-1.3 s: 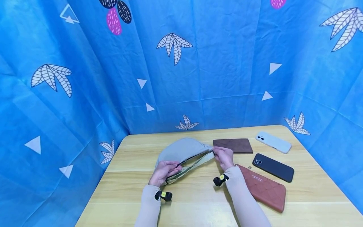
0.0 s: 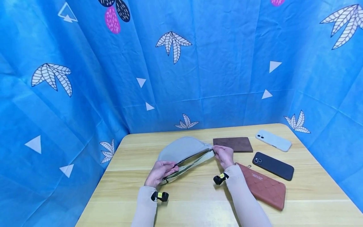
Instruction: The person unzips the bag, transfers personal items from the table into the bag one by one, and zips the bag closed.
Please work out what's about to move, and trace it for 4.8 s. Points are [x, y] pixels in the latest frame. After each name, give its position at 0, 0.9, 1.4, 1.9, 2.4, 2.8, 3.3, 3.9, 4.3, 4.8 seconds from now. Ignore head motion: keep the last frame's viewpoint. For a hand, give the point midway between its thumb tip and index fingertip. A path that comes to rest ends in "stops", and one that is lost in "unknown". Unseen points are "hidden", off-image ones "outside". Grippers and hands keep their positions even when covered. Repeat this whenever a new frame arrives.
left hand: [173, 165] [171, 166] [170, 166] [168, 167] [166, 167] [165, 167] [165, 168] [164, 169] stops

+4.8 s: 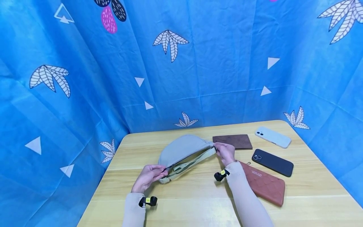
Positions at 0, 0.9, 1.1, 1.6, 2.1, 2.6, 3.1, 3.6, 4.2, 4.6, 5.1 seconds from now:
left hand: [161, 169] [159, 171] [159, 172] [158, 172] [157, 173] [156, 174] [156, 175] [152, 177] [153, 179] [154, 177] [155, 159]

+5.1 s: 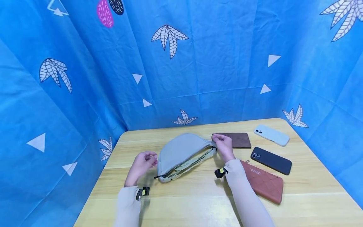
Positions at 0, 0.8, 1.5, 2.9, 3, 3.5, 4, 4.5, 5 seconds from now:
left hand: [154, 157] [174, 165] [173, 168] [166, 161] [165, 161] stops
right hand: [211, 137] [192, 150] [186, 161] [171, 176] [170, 178] [172, 181] [182, 162] [184, 162] [185, 154]

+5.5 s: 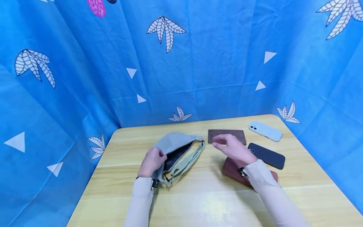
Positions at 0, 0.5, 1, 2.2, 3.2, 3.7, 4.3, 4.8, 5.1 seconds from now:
reddish-brown zippered wallet: [246, 176] [246, 176] [246, 176] [249, 176] [250, 179] [250, 179] [251, 180] [251, 183] [251, 184]
right hand: [210, 142] [235, 143] [246, 155] [254, 170] [256, 175] [255, 174] [257, 173] [260, 177] [260, 178]

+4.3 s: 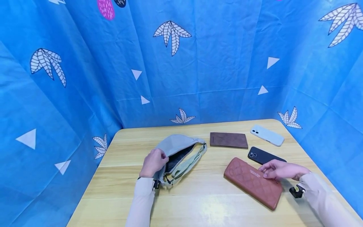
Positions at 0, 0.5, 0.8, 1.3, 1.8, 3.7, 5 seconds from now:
reddish-brown zippered wallet: [253, 182] [253, 185] [253, 186] [252, 186] [248, 183] [234, 167] [220, 163]
right hand: [259, 176] [262, 180] [262, 181] [262, 183] [258, 181] [244, 170] [229, 166]

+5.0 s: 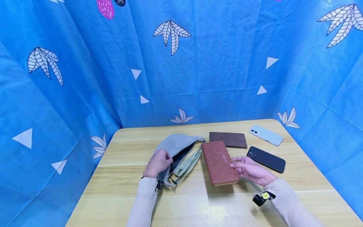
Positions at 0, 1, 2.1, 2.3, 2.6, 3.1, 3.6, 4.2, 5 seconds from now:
reddish-brown zippered wallet: [220, 163] [204, 166] [196, 167] [194, 165] [192, 162] [188, 158] stops
right hand: [228, 165] [212, 168] [202, 170] [200, 168] [198, 165] [195, 161] [194, 160] [192, 160] [190, 159]

